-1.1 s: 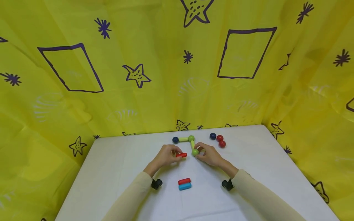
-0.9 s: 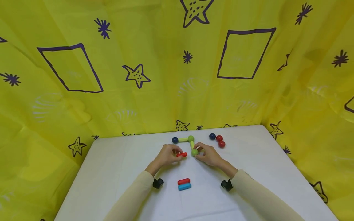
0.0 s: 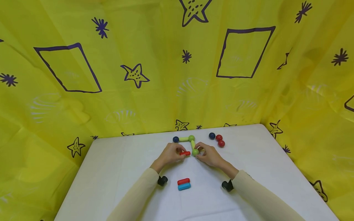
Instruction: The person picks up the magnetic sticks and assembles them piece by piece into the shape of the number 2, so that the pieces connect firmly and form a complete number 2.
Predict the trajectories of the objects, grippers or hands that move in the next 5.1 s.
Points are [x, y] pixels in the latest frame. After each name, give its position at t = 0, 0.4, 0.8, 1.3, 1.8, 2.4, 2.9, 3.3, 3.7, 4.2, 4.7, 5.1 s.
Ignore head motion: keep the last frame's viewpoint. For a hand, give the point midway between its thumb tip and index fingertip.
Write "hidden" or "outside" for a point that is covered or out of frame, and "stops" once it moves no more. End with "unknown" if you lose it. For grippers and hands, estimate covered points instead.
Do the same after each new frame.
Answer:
red magnetic stick: [185, 153] [188, 153] [191, 153] [192, 153] [196, 155] [199, 159] stops
green magnetic stick and ball assembly with a dark blue end: [193, 144] [195, 144] [197, 144] [197, 144] [200, 145] [204, 149] stops
left hand: [189, 155] [191, 155] [194, 154] [196, 155] [199, 156] [202, 146] [208, 138] [214, 134] [217, 134] [215, 136] stops
right hand: [198, 153] [200, 153] [203, 153] [204, 153] [207, 154] [211, 158] stops

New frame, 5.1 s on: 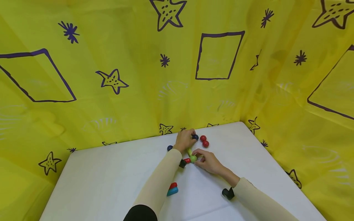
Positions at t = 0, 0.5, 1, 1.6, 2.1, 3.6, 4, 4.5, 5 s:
red magnetic stick: [187, 161] [186, 161] [184, 161] [182, 157] [181, 156] [177, 154] [177, 153] stops
dark blue magnetic ball: [195, 138] [194, 136] [189, 134] [177, 139] [170, 147] [168, 156] [168, 155] [167, 153] [167, 152]
green magnetic stick and ball assembly with a dark blue end: [190, 152] [189, 151] [188, 150] [187, 147] [186, 146] [182, 144] [182, 144] [181, 142] [180, 141]
left hand: [198, 138] [197, 137] [192, 135] [180, 140] [172, 147] [171, 156] [171, 156] [170, 153] [169, 153]
right hand: [196, 160] [196, 160] [195, 159] [193, 156] [193, 154] [188, 152] [188, 152] [186, 149] [185, 149]

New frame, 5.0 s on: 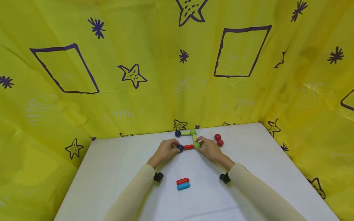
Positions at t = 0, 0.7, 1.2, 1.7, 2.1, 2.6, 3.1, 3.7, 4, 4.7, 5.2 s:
red magnetic stick: [183, 181] [183, 181] [183, 181] [183, 181] [182, 181] [182, 179] [184, 174] [189, 161] [193, 158] [190, 158] [185, 157]
right hand: [199, 146] [200, 149] [192, 160] [184, 174] [182, 180] [183, 180] [185, 175] [191, 162] [194, 158] [191, 156] [186, 154]

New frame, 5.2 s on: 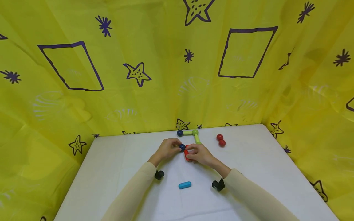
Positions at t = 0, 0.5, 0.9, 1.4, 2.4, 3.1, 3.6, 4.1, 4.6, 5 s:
right hand: [188, 153] [188, 153] [188, 153] [187, 154] [187, 154] [197, 150] [213, 146] [221, 144] [224, 141] [224, 143]

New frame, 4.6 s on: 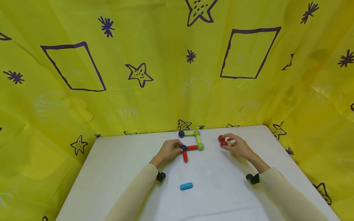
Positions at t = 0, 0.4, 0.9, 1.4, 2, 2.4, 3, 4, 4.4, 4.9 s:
red magnetic ball: [223, 144] [224, 144] [224, 144] [224, 144] [223, 145] [222, 148] [211, 155] [190, 164] [188, 165] [186, 165]
right hand: [226, 142] [226, 144] [226, 145] [226, 145] [226, 146] [225, 149] [213, 156] [192, 165] [190, 165] [187, 165]

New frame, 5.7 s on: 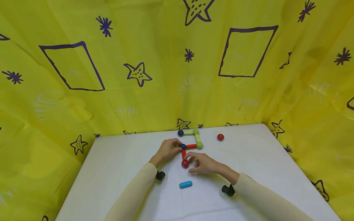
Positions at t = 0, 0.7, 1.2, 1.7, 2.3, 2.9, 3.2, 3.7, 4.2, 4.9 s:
light blue magnetic stick: [186, 185] [186, 185] [186, 185] [185, 185] [186, 182] [190, 167] [192, 167] [194, 165] stops
right hand: [189, 166] [188, 178] [185, 185] [185, 187] [186, 184] [192, 169] [193, 168] [196, 166] stops

